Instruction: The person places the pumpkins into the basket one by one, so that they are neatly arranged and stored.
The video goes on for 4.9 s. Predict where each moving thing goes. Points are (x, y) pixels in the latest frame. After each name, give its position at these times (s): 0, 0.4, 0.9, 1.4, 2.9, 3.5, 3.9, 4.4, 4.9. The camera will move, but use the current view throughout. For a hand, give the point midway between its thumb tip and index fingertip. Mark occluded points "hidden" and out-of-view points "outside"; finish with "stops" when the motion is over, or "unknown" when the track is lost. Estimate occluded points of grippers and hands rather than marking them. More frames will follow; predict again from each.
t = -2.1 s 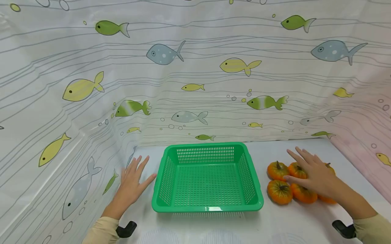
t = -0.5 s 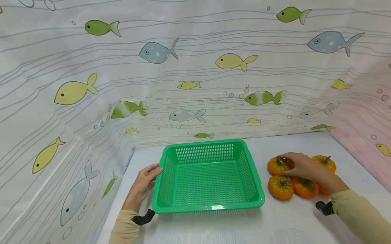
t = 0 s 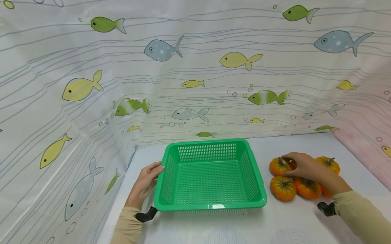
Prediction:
small orange pumpkin: (280, 167) (281, 163) (280, 159) (272, 153) (224, 150) (209, 156) (200, 160) (193, 165) (189, 168)
right hand: (279, 168) (278, 163) (278, 160) (270, 154) (221, 150) (205, 157) (195, 162) (188, 166) (185, 168)

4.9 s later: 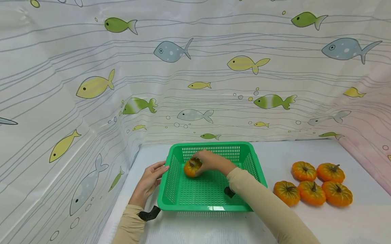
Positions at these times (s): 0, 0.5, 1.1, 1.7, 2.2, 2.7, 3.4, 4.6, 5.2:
right hand: (189, 168) (188, 168) (189, 167) (195, 162) (207, 157) (226, 155) (257, 157) (297, 172) (298, 172)

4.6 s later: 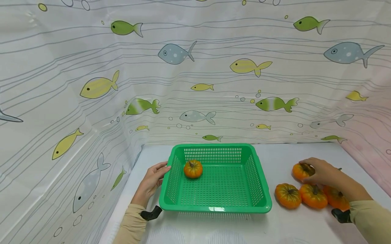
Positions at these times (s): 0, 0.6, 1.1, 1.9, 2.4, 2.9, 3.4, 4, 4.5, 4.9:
small orange pumpkin: (304, 172) (303, 172) (299, 169) (284, 164) (274, 157) (259, 152) (245, 153) (233, 155) (227, 155) (220, 159)
right hand: (298, 174) (299, 174) (295, 170) (279, 164) (270, 157) (255, 153) (241, 154) (229, 156) (223, 156) (215, 161)

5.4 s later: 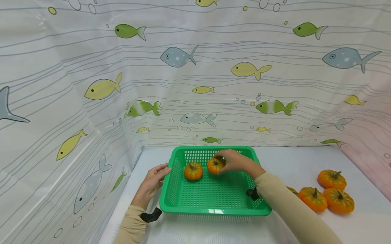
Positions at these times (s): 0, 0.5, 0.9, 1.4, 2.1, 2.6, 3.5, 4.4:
small orange pumpkin: (216, 165) (211, 170) stops
right hand: (212, 167) (206, 172) (206, 172) (205, 172) (206, 171) (206, 168) (219, 158) (257, 158)

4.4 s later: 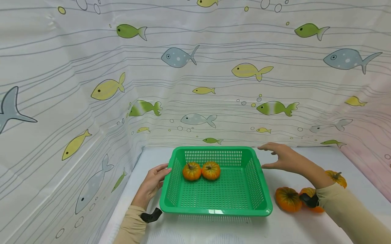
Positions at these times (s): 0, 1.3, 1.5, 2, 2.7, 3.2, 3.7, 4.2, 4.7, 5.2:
small orange pumpkin: (333, 180) (333, 180) (331, 180) (329, 178) (328, 178) (324, 175) (315, 172) (307, 170) (302, 167) (292, 163)
right hand: (258, 159) (314, 176) (318, 178) (324, 178) (325, 178) (320, 175) (310, 172) (301, 171) (295, 169) (285, 165)

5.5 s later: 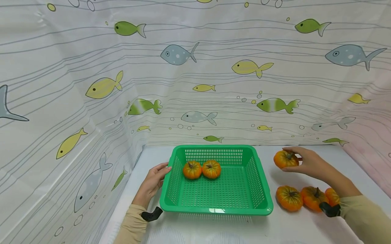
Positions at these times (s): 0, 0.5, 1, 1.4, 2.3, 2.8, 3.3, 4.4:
small orange pumpkin: (286, 160) (274, 156) (263, 154) (254, 153) (237, 159) (236, 160) (232, 159) (228, 170)
right hand: (280, 161) (268, 156) (257, 155) (248, 154) (231, 161) (230, 162) (226, 161) (222, 170)

